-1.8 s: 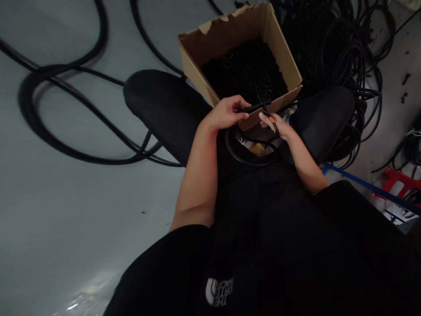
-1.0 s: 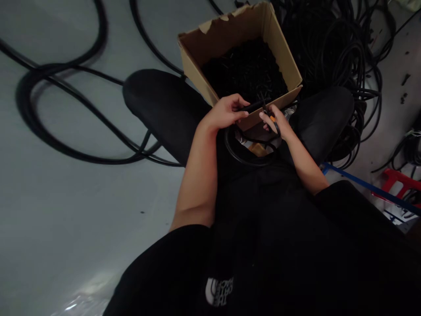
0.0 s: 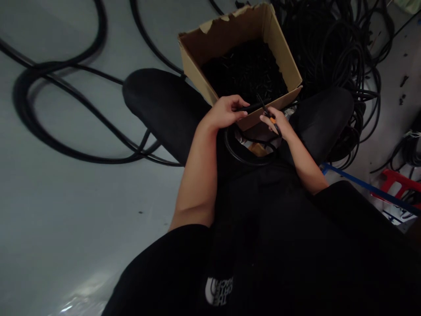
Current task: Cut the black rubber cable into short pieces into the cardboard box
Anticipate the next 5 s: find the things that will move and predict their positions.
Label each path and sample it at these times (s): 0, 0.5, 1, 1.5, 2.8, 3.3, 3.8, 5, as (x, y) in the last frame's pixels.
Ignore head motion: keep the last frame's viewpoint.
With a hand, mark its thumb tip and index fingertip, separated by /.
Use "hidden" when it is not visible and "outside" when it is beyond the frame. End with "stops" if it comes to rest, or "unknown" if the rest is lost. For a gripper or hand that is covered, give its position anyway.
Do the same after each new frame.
long black rubber cable: (247, 108) (247, 109) (245, 105) (249, 107) (246, 107) (244, 105) (245, 98) (245, 102)
left hand: (250, 117)/(246, 109) (248, 117)/(246, 109) (248, 113)/(245, 104) (255, 116)/(247, 107) (253, 113)/(247, 106) (255, 110)/(248, 96) (257, 108)/(250, 96) (250, 111)/(245, 103)

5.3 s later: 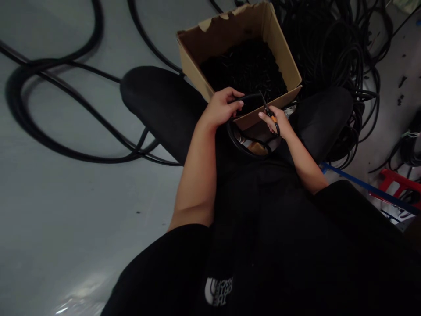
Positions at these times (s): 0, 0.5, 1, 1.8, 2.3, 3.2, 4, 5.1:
black and orange scissors: (270, 113) (267, 116) (268, 118) (265, 117) (263, 119) (273, 112) (269, 113) (269, 114)
long black rubber cable: (242, 97) (246, 101) (250, 108) (247, 106) (246, 105) (244, 99) (240, 100) (238, 89)
left hand: (250, 105)/(244, 99) (250, 109)/(246, 102) (254, 116)/(252, 110) (245, 114)/(248, 107) (250, 112)/(249, 103) (250, 104)/(247, 100) (240, 104)/(241, 103) (235, 99)/(236, 94)
right hand: (253, 109)/(262, 116) (248, 112)/(255, 116) (250, 112)/(255, 114) (248, 114)/(261, 120) (246, 117)/(255, 120) (254, 105)/(260, 109) (252, 109)/(262, 116) (255, 112)/(260, 114)

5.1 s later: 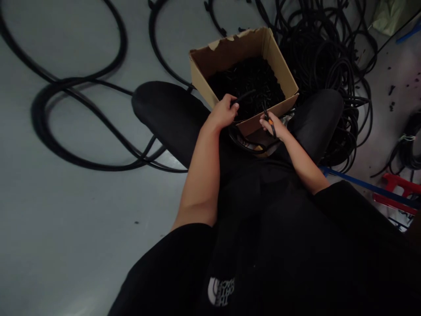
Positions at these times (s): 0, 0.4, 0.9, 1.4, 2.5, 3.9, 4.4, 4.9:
black and orange scissors: (268, 118) (266, 120) (266, 116) (257, 101) (271, 79) (258, 84) stops
long black rubber cable: (240, 97) (250, 112) (248, 107) (236, 93) (237, 77) (244, 66) (246, 77) (235, 75)
left hand: (238, 106)/(238, 102) (249, 116)/(252, 114) (244, 112)/(248, 110) (232, 100)/(235, 94) (241, 88)/(232, 87) (244, 67)/(243, 77) (247, 79)/(246, 85) (233, 75)/(232, 78)
right hand: (256, 117)/(261, 119) (254, 119)/(256, 118) (252, 114)/(257, 117) (245, 101)/(250, 102) (264, 82)/(267, 78) (251, 83)/(251, 82) (250, 89)/(253, 86) (245, 88)/(253, 89)

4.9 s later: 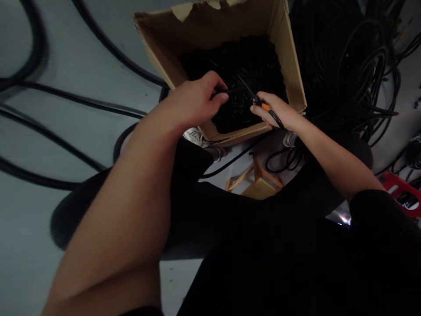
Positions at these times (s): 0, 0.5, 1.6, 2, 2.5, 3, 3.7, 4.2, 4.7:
black and orange scissors: (260, 102) (254, 99) (255, 114) (258, 111) (259, 109) (258, 109) (259, 112) (259, 109) (261, 108)
long black rubber cable: (229, 91) (223, 89) (222, 88) (236, 98) (239, 98) (235, 96) (225, 93) (240, 98) (242, 101)
left hand: (226, 98)/(224, 92) (221, 96)/(222, 89) (222, 93)/(221, 88) (239, 102)/(239, 100) (240, 102)/(242, 98) (239, 103)/(239, 99) (221, 104)/(223, 90) (247, 108)/(245, 102) (248, 108)/(249, 102)
right hand: (243, 110)/(254, 109) (238, 103)/(250, 107) (232, 121)/(251, 121) (235, 117)/(245, 114) (239, 114)/(249, 113) (236, 115)/(255, 116) (246, 120)/(255, 120) (236, 124)/(239, 112) (240, 122)/(241, 111)

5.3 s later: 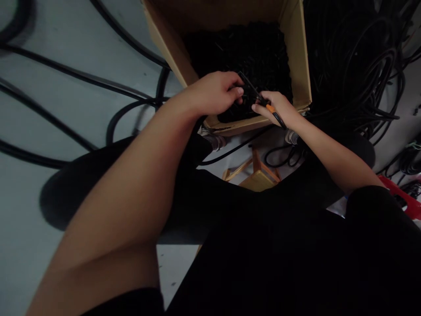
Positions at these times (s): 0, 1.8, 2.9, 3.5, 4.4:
black and orange scissors: (264, 102) (229, 82) (260, 93) (265, 97) (264, 94)
long black rubber cable: (242, 88) (206, 37) (235, 56) (240, 70) (241, 74)
left hand: (247, 94)/(248, 94) (226, 19)/(219, 43) (256, 55)/(238, 62) (251, 73)/(241, 79) (249, 80)/(240, 88)
right hand: (249, 109)/(256, 110) (255, 75)/(250, 63) (257, 98)/(261, 92) (243, 107)/(262, 109) (236, 101)/(262, 105)

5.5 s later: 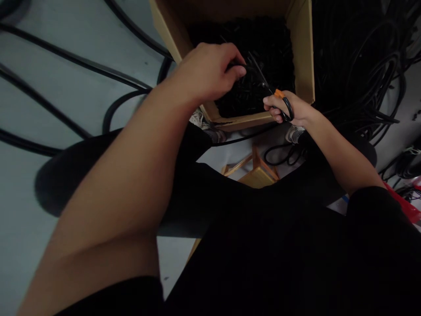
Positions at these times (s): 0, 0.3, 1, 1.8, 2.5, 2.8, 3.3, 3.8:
long black rubber cable: (241, 64) (240, 67) (239, 63) (247, 69) (248, 69) (243, 67) (238, 72) (234, 66)
left hand: (244, 71)/(247, 72) (239, 73)/(240, 70) (232, 69)/(235, 71) (251, 79)/(246, 72) (253, 78)/(250, 77) (248, 74)/(246, 74) (243, 81)/(240, 73) (239, 72)/(236, 66)
right hand: (249, 95)/(270, 99) (250, 91)/(269, 101) (247, 88)/(267, 100) (234, 86)/(258, 102) (236, 90)/(259, 97) (239, 89)/(264, 100) (244, 102)/(269, 103) unknown

